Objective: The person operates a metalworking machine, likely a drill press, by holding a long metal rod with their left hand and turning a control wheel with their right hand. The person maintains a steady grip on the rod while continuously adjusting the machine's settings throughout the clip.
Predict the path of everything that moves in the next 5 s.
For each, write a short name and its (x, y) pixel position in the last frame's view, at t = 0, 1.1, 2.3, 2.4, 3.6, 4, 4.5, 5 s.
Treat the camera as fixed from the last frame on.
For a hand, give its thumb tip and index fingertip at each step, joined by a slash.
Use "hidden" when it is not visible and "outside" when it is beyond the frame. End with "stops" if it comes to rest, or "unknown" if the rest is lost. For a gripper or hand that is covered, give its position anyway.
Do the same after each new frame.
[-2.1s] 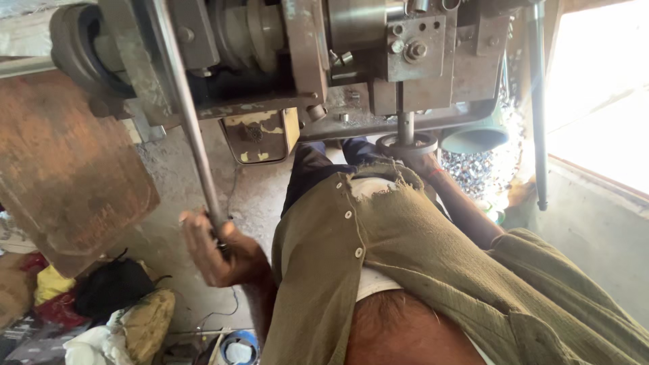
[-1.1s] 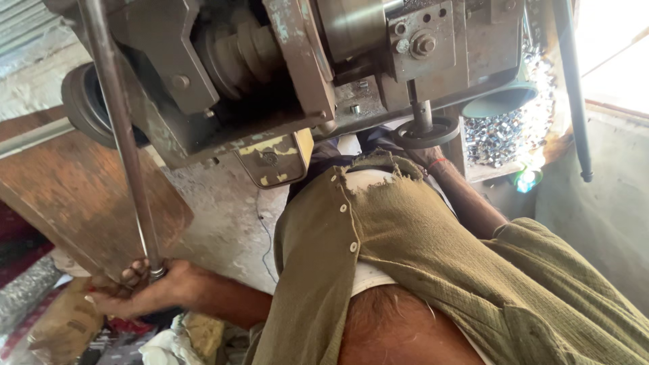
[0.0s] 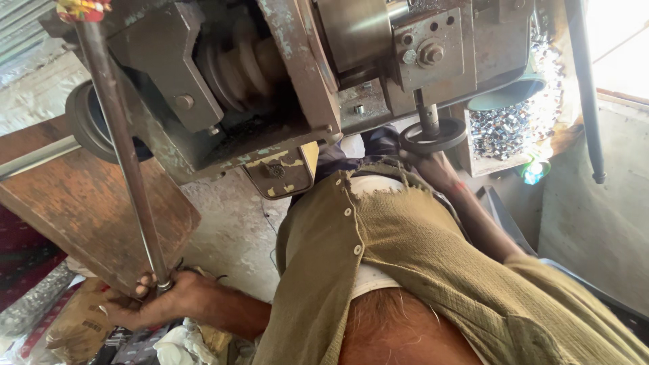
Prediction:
left hand: (106, 312)/(112, 291) (95, 302)/(110, 287) (93, 302)/(108, 286) (101, 300)/(103, 284) (93, 305)/(114, 292) (97, 307)/(111, 291) (91, 305)/(110, 287) (104, 308)/(115, 287)
right hand: (409, 149)/(405, 145) (481, 131)/(450, 156) (416, 162)/(403, 170) (392, 157)/(394, 150) (480, 131)/(444, 147) (485, 130)/(460, 160) (402, 147)/(403, 145) (417, 147)/(421, 140)

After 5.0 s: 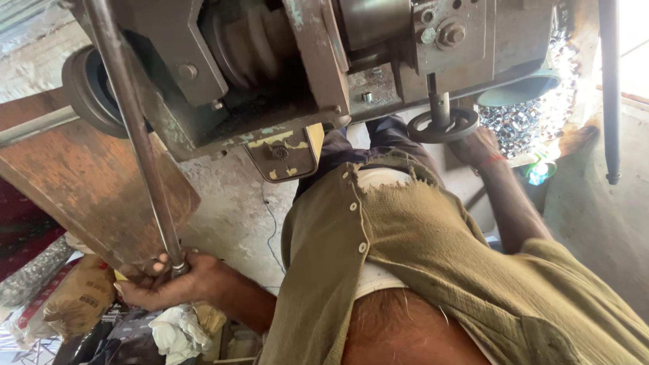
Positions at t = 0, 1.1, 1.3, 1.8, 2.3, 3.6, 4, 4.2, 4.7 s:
left hand: (116, 287)/(127, 266) (107, 281)/(119, 265) (107, 281)/(118, 264) (107, 278)/(122, 262) (106, 284)/(115, 267) (106, 283)/(123, 268) (105, 285)/(117, 266) (104, 286)/(118, 267) (108, 286)/(113, 264)
right hand: (436, 130)/(440, 123) (511, 115)/(476, 142) (514, 116)/(478, 144) (454, 131)/(447, 148) (424, 148)/(417, 146) (510, 114)/(471, 139) (498, 112)/(473, 143) (427, 136)/(427, 142) (416, 149)/(413, 148)

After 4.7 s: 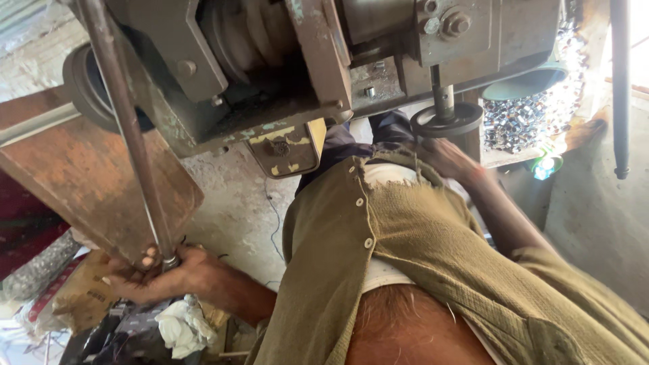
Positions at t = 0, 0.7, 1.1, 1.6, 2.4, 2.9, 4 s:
right hand: (420, 145)/(416, 144) (438, 121)/(438, 112) (497, 108)/(466, 114) (516, 102)/(480, 133) (427, 143)/(425, 140) (461, 138)/(448, 131) (515, 106)/(478, 137)

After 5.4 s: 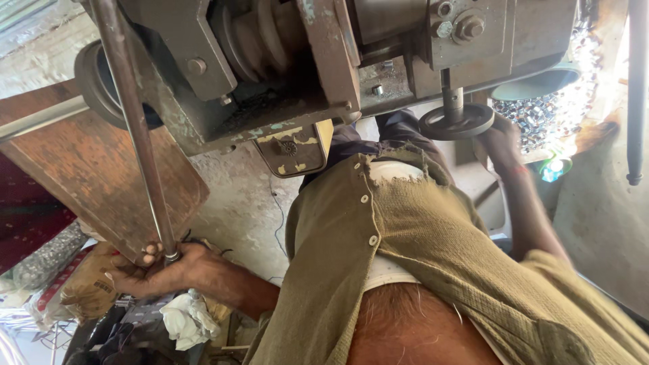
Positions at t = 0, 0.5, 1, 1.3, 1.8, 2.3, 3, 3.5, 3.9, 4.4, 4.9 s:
right hand: (475, 124)/(470, 115) (520, 113)/(473, 117) (527, 103)/(486, 135) (428, 134)/(424, 134) (420, 136)/(429, 142) (466, 135)/(461, 127) (529, 104)/(480, 118) (517, 112)/(477, 127) (450, 129)/(453, 153) (433, 140)/(433, 142) (430, 145)/(422, 139)

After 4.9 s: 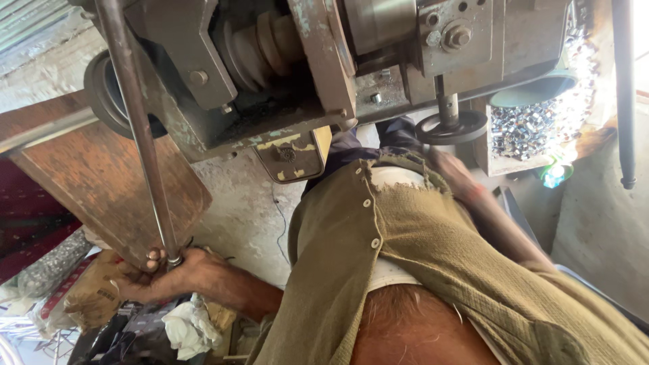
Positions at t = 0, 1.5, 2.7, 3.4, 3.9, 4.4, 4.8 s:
left hand: (116, 286)/(128, 265) (135, 277)/(149, 257) (113, 284)/(136, 271) (117, 281)/(133, 264) (119, 282)/(129, 261) (113, 279)/(130, 261) (119, 285)/(134, 264)
right hand: (426, 150)/(418, 145) (450, 130)/(455, 119) (430, 133)/(430, 132) (518, 116)/(485, 143) (478, 125)/(468, 156) (452, 156)/(442, 154) (437, 134)/(438, 129)

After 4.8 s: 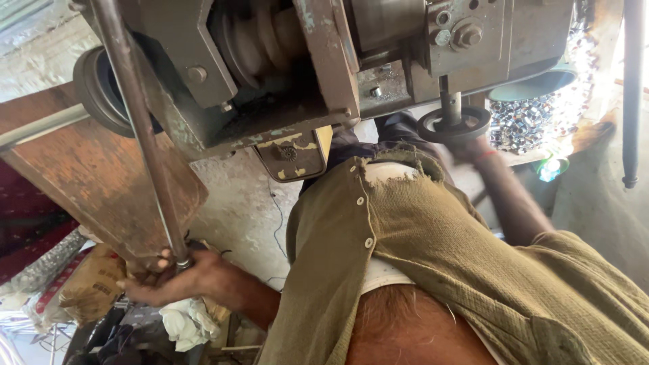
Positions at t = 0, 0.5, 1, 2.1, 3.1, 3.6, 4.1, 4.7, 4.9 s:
long steel lever rod: (141, 123) (135, 120) (134, 119) (132, 120) (136, 120) (134, 122) (128, 121) (131, 120) (136, 119)
left hand: (118, 285)/(133, 264) (111, 285)/(123, 266) (111, 284)/(121, 263) (118, 284)/(132, 263) (113, 283)/(125, 263) (110, 284)/(127, 265) (113, 282)/(118, 263) (106, 284)/(111, 260) (107, 281)/(116, 262)
right hand: (438, 131)/(439, 126) (420, 145)/(424, 136) (519, 116)/(476, 139) (435, 131)/(429, 122) (511, 116)/(471, 116) (516, 112)/(477, 140) (469, 135)/(462, 134) (415, 136)/(420, 142) (468, 134)/(464, 125)

